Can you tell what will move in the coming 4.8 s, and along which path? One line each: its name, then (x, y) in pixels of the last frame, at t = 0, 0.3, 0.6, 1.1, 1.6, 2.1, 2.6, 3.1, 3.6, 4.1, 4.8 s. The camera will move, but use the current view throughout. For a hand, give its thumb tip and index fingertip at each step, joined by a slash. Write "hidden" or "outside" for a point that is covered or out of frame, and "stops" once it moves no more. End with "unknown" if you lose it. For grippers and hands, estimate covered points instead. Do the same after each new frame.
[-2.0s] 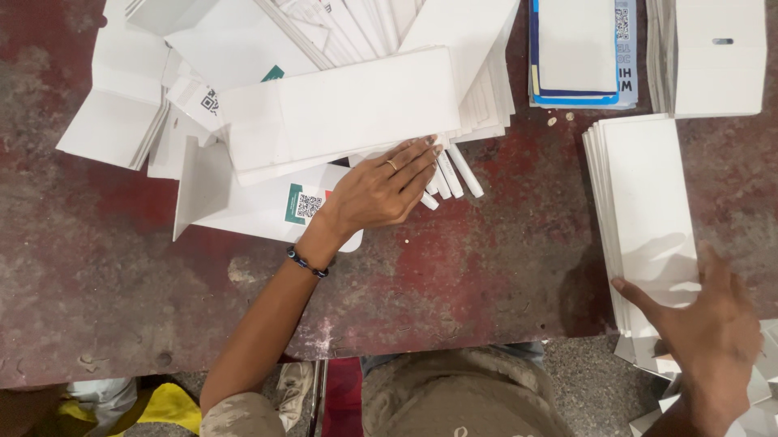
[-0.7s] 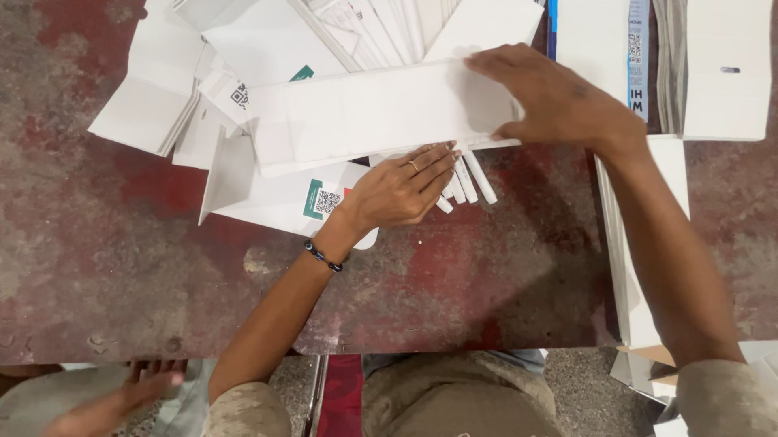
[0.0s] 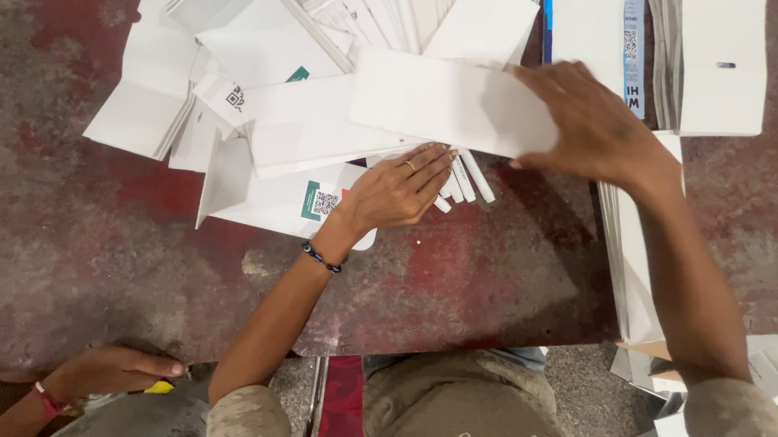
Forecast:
plain white rectangular card: (456, 104) (568, 144) (655, 207) (656, 231) (658, 208) (658, 208) (658, 208) (658, 208) hidden hidden hidden
white card with small dot: (346, 131) (346, 131) (346, 131) (346, 131) (346, 131) (353, 114) (353, 112) (417, 95) (710, 233) (715, 262) (680, 270)
stack of white rectangular cards: (638, 240) (638, 240) (638, 240) (638, 240) (638, 240) (638, 240) (638, 240) (638, 240) (638, 240) (654, 253) (616, 260)
left hand: (432, 185)/(442, 163) (433, 184)/(443, 163) (435, 185)/(444, 168) (437, 186)/(444, 169) (434, 187)/(444, 166) (430, 187)/(441, 164) (430, 184)/(445, 162) (430, 189)/(441, 167) (452, 197)/(454, 177) (636, 333)/(608, 267) (616, 368)/(594, 304)
right hand: (521, 168)/(523, 68) (590, 230)/(647, 152) (628, 290)/(703, 261) (624, 303)/(697, 290) (578, 239)/(613, 171) (447, 124)/(428, 83) (467, 146)/(442, 67) (499, 154)/(496, 61) (656, 317)/(737, 273) (671, 271)/(709, 250) (621, 259)/(658, 248)

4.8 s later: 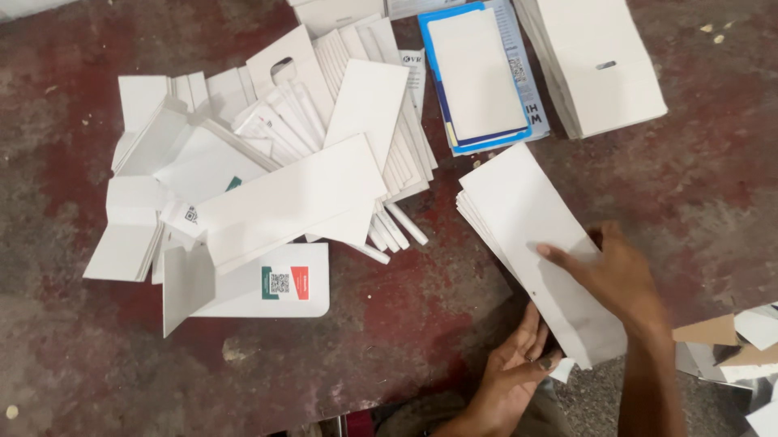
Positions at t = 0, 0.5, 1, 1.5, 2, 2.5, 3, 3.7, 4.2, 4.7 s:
white card with small dot: (546, 251) (523, 269) (513, 248) (494, 270) (496, 272) (493, 281) (495, 348) (597, 224) (644, 235) (647, 237)
stack of white rectangular cards: (542, 255) (531, 280) (521, 260) (498, 284) (499, 287) (498, 292) (498, 358) (592, 223) (640, 235) (641, 239)
left hand: (550, 362)/(535, 303) (419, 306)/(388, 276) (409, 280)/(423, 279) (397, 286)/(402, 296) (409, 297)/(406, 292) (402, 323)/(401, 298) (472, 410)/(474, 385) (476, 164)/(473, 136) (619, 352)/(586, 266) (655, 346)/(610, 263)
right hand: (540, 253)/(586, 231) (541, 289)/(524, 261) (600, 212)/(586, 193) (583, 244)/(576, 251) (589, 256)/(581, 259) (523, 297)/(543, 268) (517, 344)/(532, 317) (600, 241)/(597, 231) (640, 228)/(653, 218) (678, 244)/(717, 215)

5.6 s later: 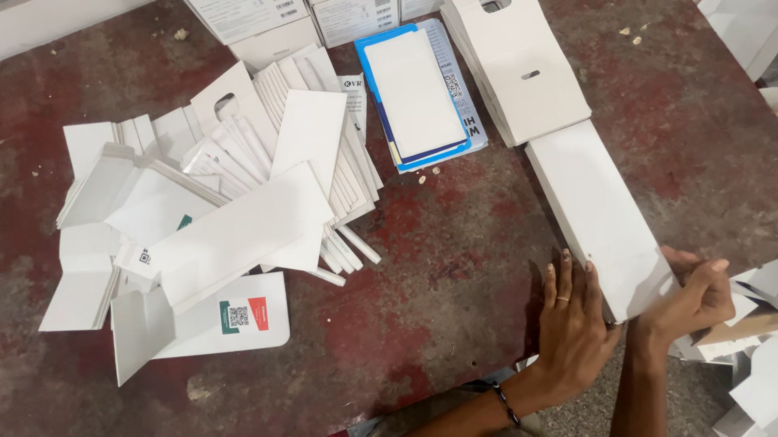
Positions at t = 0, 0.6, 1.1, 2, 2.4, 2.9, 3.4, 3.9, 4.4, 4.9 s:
white card with small dot: (604, 220) (589, 225) (589, 225) (589, 225) hidden hidden hidden hidden hidden hidden
stack of white rectangular cards: (602, 222) (587, 229) stops
plain white rectangular card: (242, 232) (242, 232) (221, 247) (394, 251) (584, 225) (593, 219) (583, 218) (577, 239) stops
white card with pink writing: hidden hidden hidden (279, 252) (279, 252) (279, 252) (279, 252) (284, 253) (287, 253) (359, 258)
left hand: (623, 330)/(587, 268) (501, 312)/(475, 274) (311, 314)/(272, 292) (409, 330)/(352, 288) (580, 290)/(528, 233) (613, 282)/(564, 231) (611, 279)/(557, 221) (369, 311)/(303, 287) (355, 317)/(304, 288) (388, 332)/(345, 293)
right hand: (716, 270)/(668, 275) (590, 227)/(588, 225) (282, 263)/(247, 196) (458, 316)/(449, 245) (594, 319)/(653, 260) (600, 302)/(653, 257) (597, 289)/(642, 247) (374, 298)/(352, 236) (375, 291)/(349, 229) (443, 316)/(423, 248)

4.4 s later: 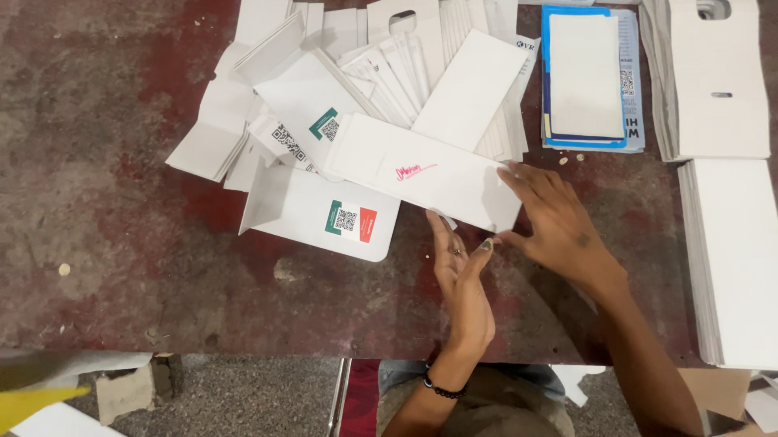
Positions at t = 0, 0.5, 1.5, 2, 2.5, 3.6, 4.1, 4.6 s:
white card with pink writing: (423, 172) (494, 202) (739, 282) (739, 266) (743, 256) stops
plain white rectangular card: hidden (398, 172) (398, 172) (398, 172) (398, 172) (446, 183) (523, 187) (641, 209)
left hand: (487, 250)/(434, 208) (526, 273)/(473, 228) (765, 357)/(706, 274) (770, 352)/(707, 273) (702, 298)/(640, 225) (489, 255)/(442, 212) (556, 277)/(500, 214) (655, 297)/(600, 222)
right hand: (498, 238)/(504, 168) (561, 286)/(576, 212) (717, 394)/outside (710, 379)/outside (709, 325)/outside (502, 254)/(509, 187) (564, 279)/(597, 210) (636, 308)/(696, 253)

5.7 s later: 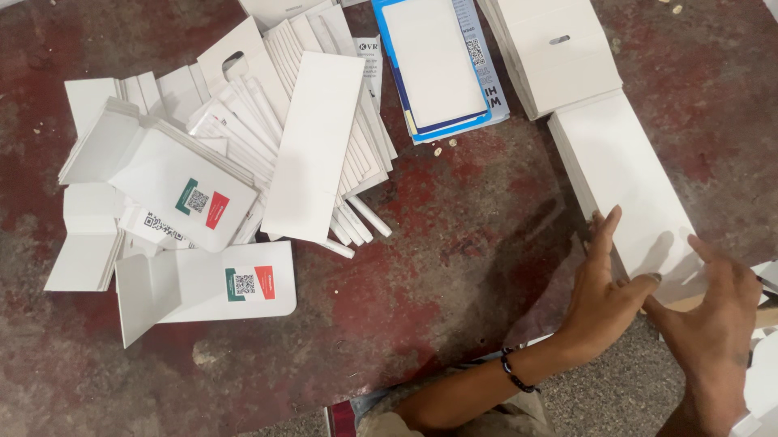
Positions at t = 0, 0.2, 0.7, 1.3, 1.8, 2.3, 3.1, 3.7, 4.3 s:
plain white rectangular card: (627, 197) (626, 196) (625, 198) (638, 184) (638, 184) (638, 184) (638, 184) (638, 184) hidden
plain white rectangular card: (312, 147) (312, 147) (312, 147) (308, 141) (333, 144) (391, 135) (584, 148) (662, 213) (640, 202)
left hand: (658, 281)/(614, 206) (656, 278)/(610, 207) (653, 279)/(612, 209) (336, 195)/(292, 171) (328, 221)/(305, 205) (387, 228)/(358, 200) (556, 263)/(541, 214) (677, 348)/(641, 267) (674, 342)/(639, 266)
right hand: (645, 293)/(699, 256) (642, 287)/(690, 254) (642, 293)/(686, 247) (424, 253)/(425, 192) (360, 229)/(367, 176) (445, 205)/(439, 163) (650, 244)/(653, 208) (740, 297)/(738, 261) (708, 284)/(709, 256)

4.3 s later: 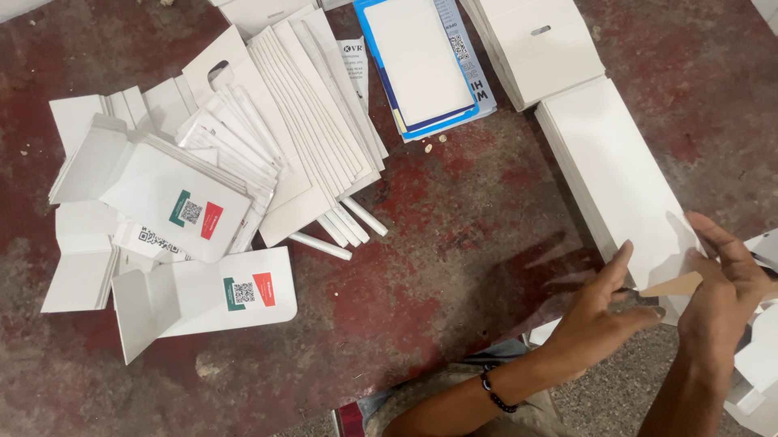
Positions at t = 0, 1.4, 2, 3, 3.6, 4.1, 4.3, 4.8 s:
plain white rectangular card: (622, 182) (603, 168) stops
folded white card with QR code: (204, 296) (204, 296) (204, 297) (213, 294) (223, 321) stops
cream card with phone-shaped cutouts: hidden hidden hidden hidden (291, 129) (300, 124) (294, 136) (363, 209)
left hand: (665, 317)/(626, 245) (485, 243)/(433, 194) (214, 314)/(143, 331) (200, 331)/(151, 339) (201, 342)/(140, 353) (253, 297)/(187, 303) (288, 277)/(236, 267) (355, 257)/(317, 228)
right hand: (695, 258)/(694, 230) (565, 202)/(559, 178) (290, 314)/(267, 256) (280, 322)/(244, 280) (285, 308)/(267, 274) (341, 202)/(312, 184) (369, 193)/(339, 180) (462, 257)/(434, 252)

